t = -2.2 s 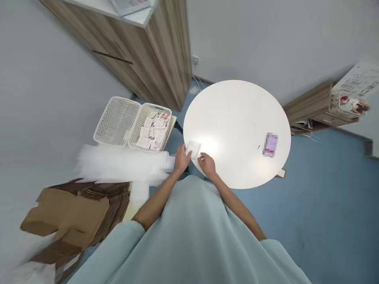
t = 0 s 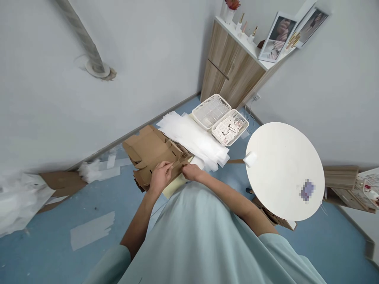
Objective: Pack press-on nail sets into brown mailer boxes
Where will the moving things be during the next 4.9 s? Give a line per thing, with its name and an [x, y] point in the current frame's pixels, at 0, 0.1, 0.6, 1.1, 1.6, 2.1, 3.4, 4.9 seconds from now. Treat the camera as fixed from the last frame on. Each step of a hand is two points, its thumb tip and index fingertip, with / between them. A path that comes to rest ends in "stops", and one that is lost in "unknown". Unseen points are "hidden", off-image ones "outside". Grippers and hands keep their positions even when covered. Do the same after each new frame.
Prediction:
brown cardboard mailer box: [152, 154] [154, 152] [217, 139] [291, 168] [280, 177] [280, 177] [281, 178] [284, 179]
left hand: [172, 167]/[176, 164] [168, 165]/[174, 159] [210, 162]/[229, 154] [275, 185]/[289, 187] [268, 190]/[274, 193] [257, 183]/[262, 180] [265, 176]/[267, 176] [265, 177]/[263, 177]
right hand: [185, 173]/[185, 175] [183, 173]/[183, 175] [245, 151]/[243, 151] [307, 192]/[300, 192] [289, 197]/[284, 197] [287, 180]/[293, 176] [273, 190]/[284, 178] [291, 196]/[291, 193]

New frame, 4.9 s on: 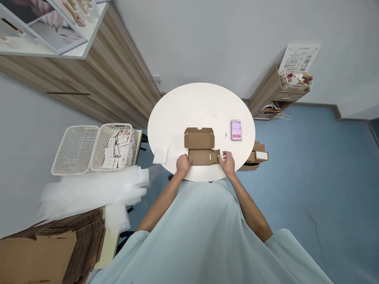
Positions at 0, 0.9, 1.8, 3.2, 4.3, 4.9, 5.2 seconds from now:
white foam-wrapped nail set: [160, 155] [160, 155] [162, 154] [203, 159] stops
left hand: [188, 160]/[189, 161] [189, 160]/[190, 161] [167, 157]/[161, 155] [198, 154]/[195, 146] [191, 158]/[189, 156] [191, 159]/[190, 160] [189, 145]/[183, 139]
right hand: [219, 156]/[221, 152] [211, 157]/[211, 160] [217, 160]/[218, 165] [210, 158]/[211, 153] [214, 156]/[216, 158] [214, 157]/[215, 158] [215, 142]/[219, 138]

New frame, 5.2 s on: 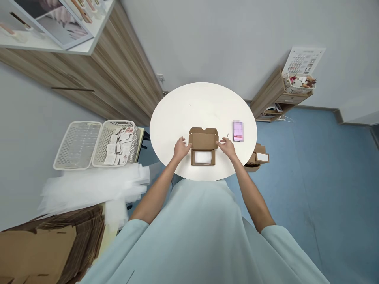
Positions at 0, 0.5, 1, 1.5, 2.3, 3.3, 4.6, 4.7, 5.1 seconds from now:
brown cardboard mailer box: [203, 148] [203, 146] [206, 151] [205, 153] [205, 154] [207, 159] [205, 162] stops
left hand: [190, 144]/[186, 138] [193, 139]/[190, 130] [195, 158]/[194, 146] [193, 162]/[196, 155] [194, 163]/[196, 159] [194, 159]/[195, 157] [196, 162]/[195, 160] [196, 164]/[195, 160] [196, 169]/[195, 166]
right hand: [217, 142]/[221, 139] [214, 139]/[218, 130] [216, 157]/[216, 145] [216, 163]/[214, 156] [217, 163]/[215, 159] [219, 158]/[217, 157] [216, 160]/[217, 160] [217, 162]/[217, 161] [219, 168]/[218, 168]

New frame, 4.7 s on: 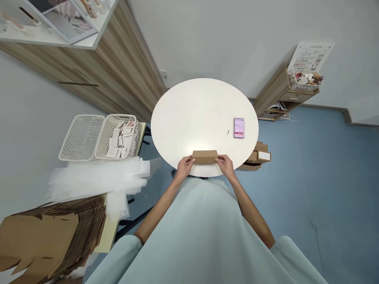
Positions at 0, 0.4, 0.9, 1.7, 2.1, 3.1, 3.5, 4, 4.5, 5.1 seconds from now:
brown cardboard mailer box: [205, 157] [206, 159] [207, 171] [242, 177] [278, 178] [274, 144] [263, 139] [252, 142] stops
left hand: [195, 158]/[194, 156] [196, 164]/[195, 161] [196, 178]/[195, 173] [232, 180]/[228, 177] [271, 181]/[264, 179] [267, 146]/[264, 146] [258, 141]/[257, 140] [248, 144]/[247, 144] [254, 145]/[253, 145] [286, 139]/[285, 139]
right hand: [216, 158]/[216, 156] [218, 164]/[217, 164] [217, 181]/[218, 177] [255, 188]/[253, 186] [294, 188]/[288, 187] [286, 147]/[283, 151] [271, 143]/[270, 144] [260, 145]/[258, 145] [264, 146]/[261, 147] [295, 140]/[292, 142]

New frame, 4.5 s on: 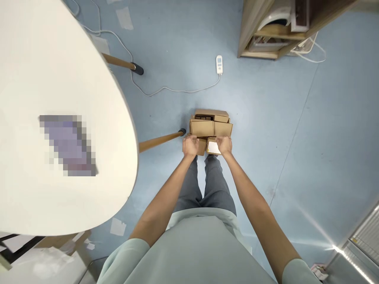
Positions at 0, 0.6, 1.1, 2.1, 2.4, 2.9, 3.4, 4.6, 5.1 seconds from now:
left hand: [197, 140]/[198, 138] [211, 189]/[213, 184] outside/[158, 275] outside outside outside outside outside unknown
right hand: [217, 139]/[215, 139] [241, 182]/[239, 177] [213, 277]/[217, 258] outside outside outside outside unknown

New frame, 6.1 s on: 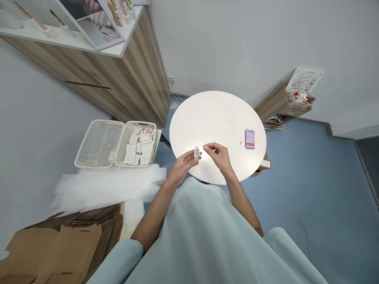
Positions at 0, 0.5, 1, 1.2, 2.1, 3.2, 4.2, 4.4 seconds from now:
press-on nail set in clear case: [197, 152] [192, 155] [193, 158] [192, 160] [196, 156] [199, 157] [209, 160] [210, 161]
left hand: [199, 158]/[199, 150] [189, 159]/[186, 152] [186, 160]/[189, 156] [184, 162]/[197, 160] [191, 159]/[189, 155] [195, 160]/[192, 162] [207, 157]/[210, 150] [210, 157]/[214, 151]
right hand: [203, 147]/[203, 148] [199, 150]/[199, 153] [200, 151]/[201, 155] [200, 152]/[200, 157] [203, 156]/[204, 159] [206, 154]/[206, 156] [215, 161]/[217, 162] [215, 162]/[216, 163]

